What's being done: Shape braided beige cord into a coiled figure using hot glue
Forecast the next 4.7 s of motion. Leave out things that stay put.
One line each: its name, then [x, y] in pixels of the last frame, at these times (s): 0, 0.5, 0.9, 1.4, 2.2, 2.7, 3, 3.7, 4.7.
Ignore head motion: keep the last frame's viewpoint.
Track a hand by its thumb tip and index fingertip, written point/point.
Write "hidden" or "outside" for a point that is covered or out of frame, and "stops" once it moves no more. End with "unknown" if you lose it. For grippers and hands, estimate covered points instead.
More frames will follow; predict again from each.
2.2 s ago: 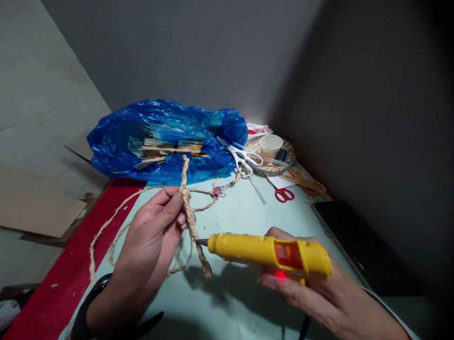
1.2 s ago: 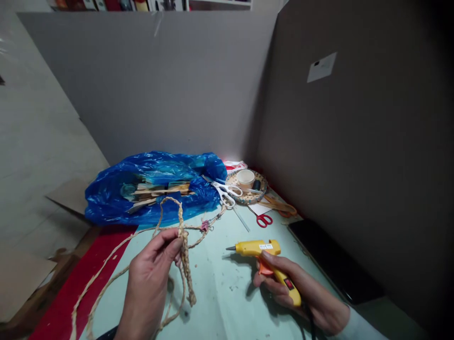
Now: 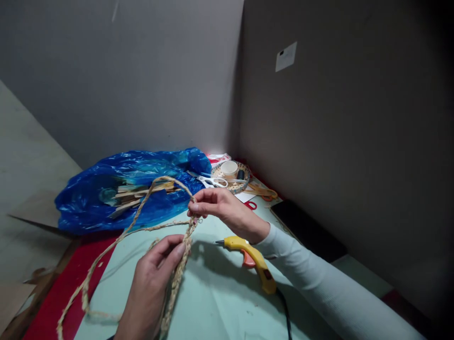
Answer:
braided beige cord: [181, 264] [171, 263] [171, 259] [175, 262] [177, 268] [175, 273] [177, 271] [176, 272] [182, 253]
left hand: [192, 243]/[190, 238] [180, 240]/[175, 231] [178, 240]/[175, 234] [179, 244]/[174, 235] [174, 240]/[176, 246] [174, 245]/[168, 236] [174, 241]/[172, 243] [170, 240]/[167, 242] [162, 251]/[155, 250]
right hand: [186, 207]/[190, 212] [204, 229]/[200, 231] [205, 265]/[193, 264] [197, 269]/[188, 273] [196, 289]/[186, 290] [190, 302]/[175, 290] [185, 298]/[175, 289] [198, 284]/[182, 275] [191, 271]/[195, 264]

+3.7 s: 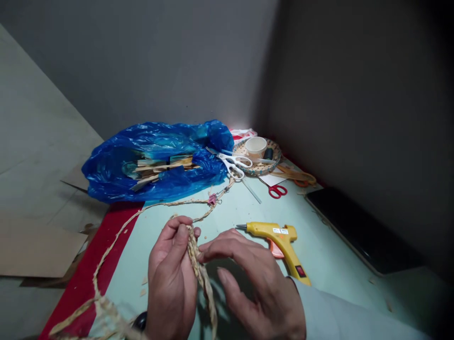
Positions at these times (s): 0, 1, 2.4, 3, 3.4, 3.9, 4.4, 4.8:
braided beige cord: [195, 257] [203, 239] [207, 243] [193, 238] [202, 257] [160, 235] [193, 249] [205, 249]
left hand: [188, 220]/[186, 222] [180, 236]/[172, 233] [201, 231]/[201, 239] [191, 226]/[190, 232] [198, 239]/[195, 247] [133, 226]/[141, 235] [183, 236]/[188, 243] [197, 241]/[203, 234]
right hand: [222, 276]/[203, 263] [212, 259]/[218, 252] [216, 233]/[210, 240] [228, 277]/[215, 279] [199, 153]/[206, 158] [259, 62]/[242, 71] [206, 243]/[199, 238] [216, 250]/[211, 253]

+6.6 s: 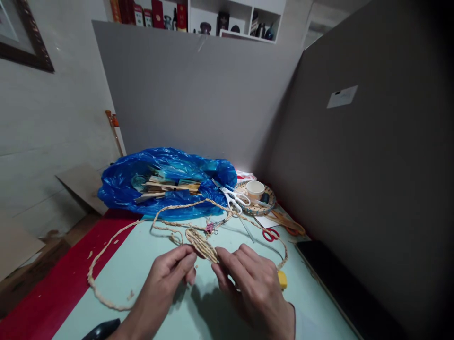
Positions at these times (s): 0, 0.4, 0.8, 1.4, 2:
braided beige cord: [203, 246] [190, 256] [192, 264] [195, 260] [201, 252]
left hand: [203, 254]/[202, 266] [207, 254]/[199, 266] [193, 237]/[189, 244] [166, 222]/[167, 232] [187, 242]/[186, 235]
right hand: [217, 264]/[214, 255] [208, 279]/[208, 266] [209, 283]/[207, 269] [213, 282]/[210, 271] [218, 277]/[214, 270]

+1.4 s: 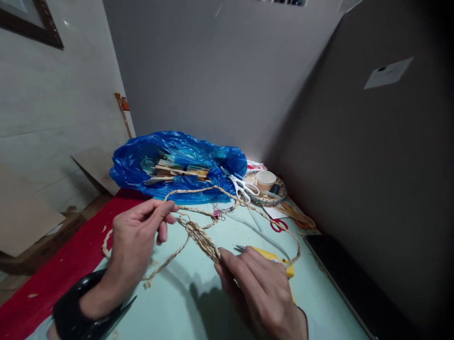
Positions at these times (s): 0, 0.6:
left hand: [175, 203]/[176, 213] [196, 224]/[195, 218]

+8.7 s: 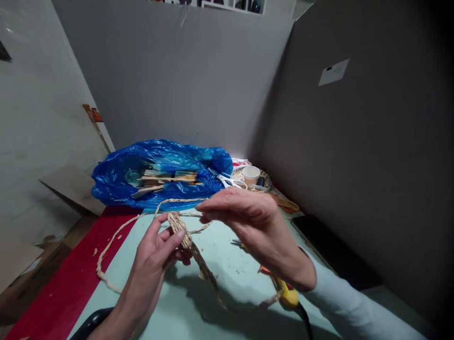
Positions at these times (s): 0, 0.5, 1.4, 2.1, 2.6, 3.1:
yellow hot glue gun: [282, 285] [282, 285] [282, 285] [282, 285] [282, 285] [277, 254]
braided beige cord: [186, 240] [187, 253] [206, 255] [222, 286] [217, 267] [212, 253]
left hand: [190, 229]/[182, 218] [191, 234]/[188, 235] [201, 244]/[197, 243] [213, 273]/[214, 271] unknown
right hand: [213, 213]/[196, 214] [174, 224]/[155, 235] [254, 228]/[237, 235] [225, 223]/[214, 230] [201, 225]/[189, 214] [271, 270]/[284, 270]

